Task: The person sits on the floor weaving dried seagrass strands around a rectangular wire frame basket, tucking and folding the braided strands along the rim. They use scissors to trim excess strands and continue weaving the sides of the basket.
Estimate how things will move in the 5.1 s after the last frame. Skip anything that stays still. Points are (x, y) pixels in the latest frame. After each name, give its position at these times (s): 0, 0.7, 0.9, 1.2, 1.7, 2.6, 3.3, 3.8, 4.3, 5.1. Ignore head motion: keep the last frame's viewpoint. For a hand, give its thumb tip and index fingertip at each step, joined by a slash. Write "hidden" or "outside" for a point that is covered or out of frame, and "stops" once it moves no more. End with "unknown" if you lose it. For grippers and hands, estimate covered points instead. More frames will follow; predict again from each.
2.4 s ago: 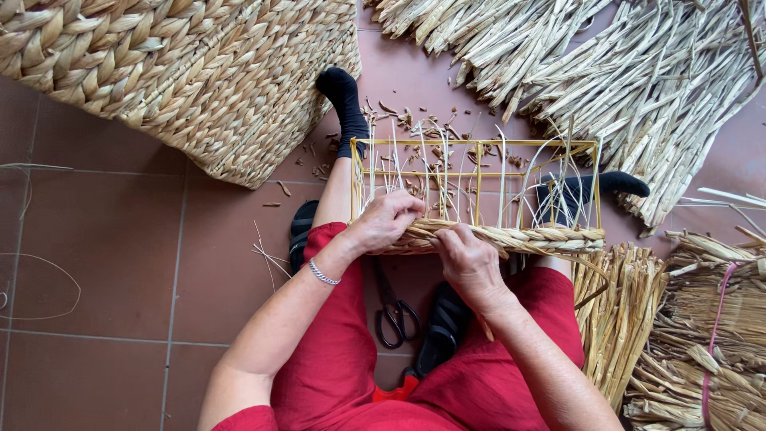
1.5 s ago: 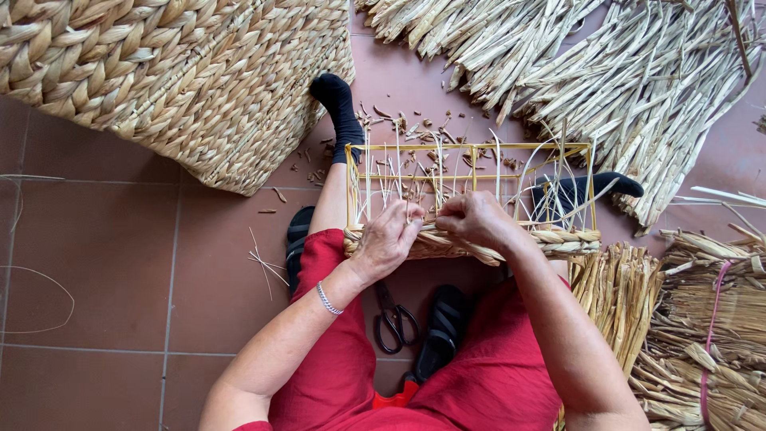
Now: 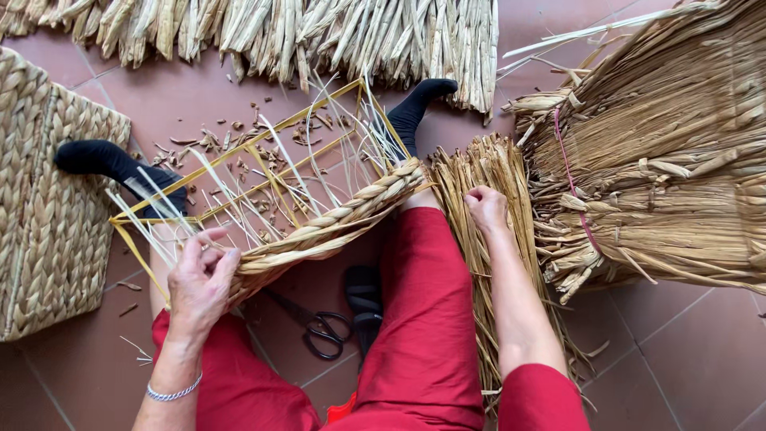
dried seagrass strand: (488, 233) (482, 228) (479, 213) (441, 177) (349, 223) (343, 224) (325, 212) hidden hidden hidden
left hand: (236, 253)/(222, 234) (238, 262)/(234, 255) (236, 259)/(233, 254) (239, 260)/(233, 258) (236, 283)/(234, 276) (246, 245)/(221, 214) (255, 243)/(269, 227) (261, 251)/(276, 240) (245, 227)/(258, 226) (260, 237)/(253, 236)
right hand: (460, 187)/(462, 185) (450, 195)/(457, 194) (459, 179)/(458, 179) (426, 147)/(425, 141) (249, 259)/(268, 245) (278, 256)/(273, 244) (310, 233)/(300, 217) (271, 201)/(267, 195) (310, 211)/(321, 206) (281, 241)/(304, 230)

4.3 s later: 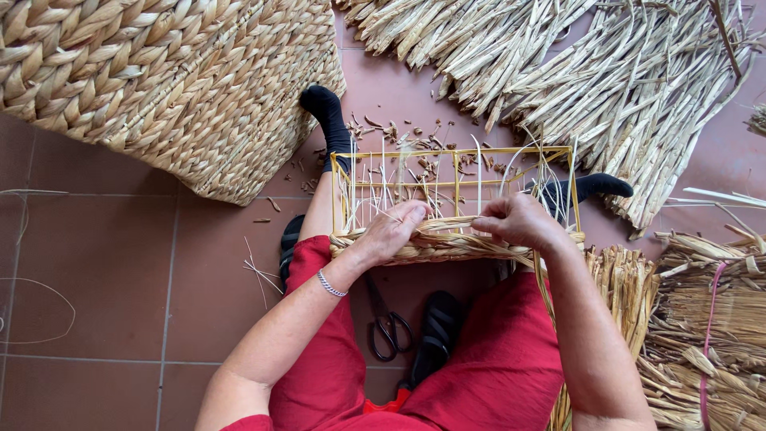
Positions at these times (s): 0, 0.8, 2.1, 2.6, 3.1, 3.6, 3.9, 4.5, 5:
rectangular wire-frame seagrass basket: (455, 206) (455, 205) (456, 206) (453, 205) (454, 203) (454, 204) (454, 204) (448, 231) (440, 248)
left hand: (425, 210)/(425, 214) (419, 224)/(413, 219) (425, 225)/(435, 222) (426, 243)/(439, 231) (434, 232)/(430, 219) (433, 220)/(428, 215) (437, 218)/(433, 193) (321, 220)/(331, 220) (321, 229)/(324, 224)
right hand: (473, 225)/(479, 227) (434, 236)/(454, 237) (470, 254)/(475, 242) (477, 213)/(479, 208) (454, 229)/(460, 216) (445, 231)/(468, 227) (501, 241)/(518, 247) (542, 278)/(562, 281) (527, 307)/(545, 313)

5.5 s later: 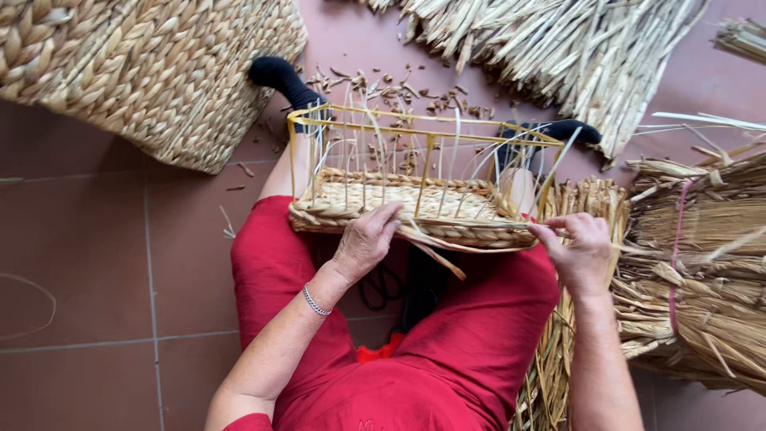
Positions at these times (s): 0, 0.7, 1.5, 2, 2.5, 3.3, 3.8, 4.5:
left hand: (397, 220)/(401, 200) (400, 214)/(398, 204) (411, 204)/(399, 186) (414, 211)/(414, 216) (297, 181)/(277, 167) (297, 163)/(304, 169) (297, 161)/(305, 167) (392, 219)/(401, 208)
right hand: (534, 229)/(553, 222) (488, 273)/(488, 258) (435, 194)/(432, 179) (436, 180)/(428, 163) (445, 188)/(438, 193) (489, 238)/(486, 255) (558, 258)/(539, 262) (529, 278)/(531, 280)

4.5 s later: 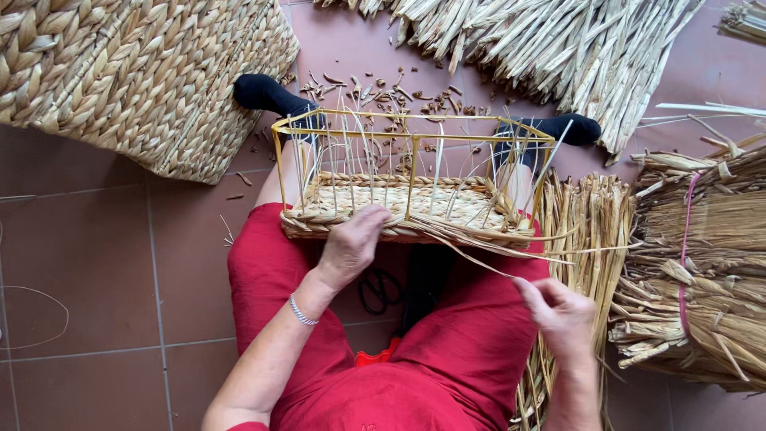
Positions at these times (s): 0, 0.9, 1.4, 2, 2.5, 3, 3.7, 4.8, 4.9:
left hand: (378, 225)/(386, 214) (416, 207)/(403, 216) (413, 219)/(410, 207) (418, 214)/(428, 209) (424, 256)/(427, 238) (420, 235)/(421, 228) (414, 212)/(417, 193) (425, 222)/(426, 214) (425, 222)/(425, 215)
right hand: (521, 282)/(524, 283) (465, 265)/(470, 262) (461, 253)/(471, 241) (468, 260)/(472, 257) (469, 225)/(469, 218) (444, 223)/(480, 202) (514, 241)/(530, 245) (641, 178)/(647, 174) (634, 186)/(634, 180)

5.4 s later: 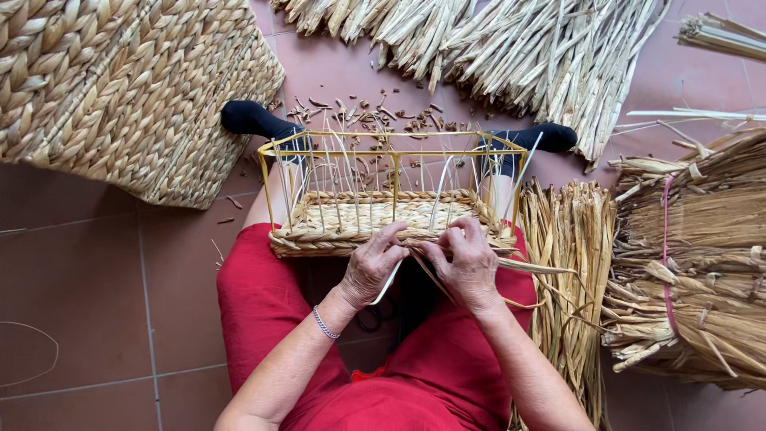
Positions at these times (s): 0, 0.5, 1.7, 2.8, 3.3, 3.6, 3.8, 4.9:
dried seagrass strand: (497, 262) (497, 253) (522, 261) hidden hidden hidden hidden hidden
left hand: (402, 254)/(402, 252) (405, 244)/(403, 232) (418, 240)/(434, 226) (423, 248)/(424, 242) (426, 224)/(425, 215) (425, 226)/(415, 185) (428, 226)/(423, 184) (441, 252)/(443, 244)
right hand: (425, 245)/(444, 244) (417, 235)/(442, 241) (472, 244)/(486, 241) (439, 239)/(456, 235) (473, 248)/(484, 252) (559, 262)/(578, 259) (524, 270)/(536, 269) (475, 236)/(486, 232)

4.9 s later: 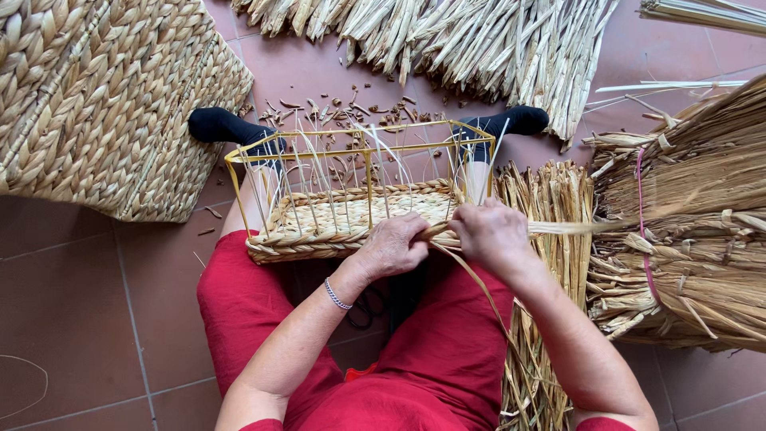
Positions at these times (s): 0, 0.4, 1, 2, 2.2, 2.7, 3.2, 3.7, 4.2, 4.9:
left hand: (421, 243)/(423, 235) (421, 230)/(424, 218) (418, 229)/(418, 225) (426, 215)/(423, 192) (437, 223)/(439, 215) (439, 243)/(450, 215) (463, 246)/(442, 231) (439, 236)/(439, 233) (435, 215)/(431, 205) (445, 219)/(453, 202)
right hand: (453, 224)/(464, 219) (457, 220)/(460, 218) (432, 228)/(458, 232) (464, 251)/(473, 228) (478, 249)/(470, 231) (487, 224)/(482, 215) (483, 227)/(490, 224) (453, 225)/(481, 207) (479, 239)/(479, 242) (477, 254)/(486, 241)

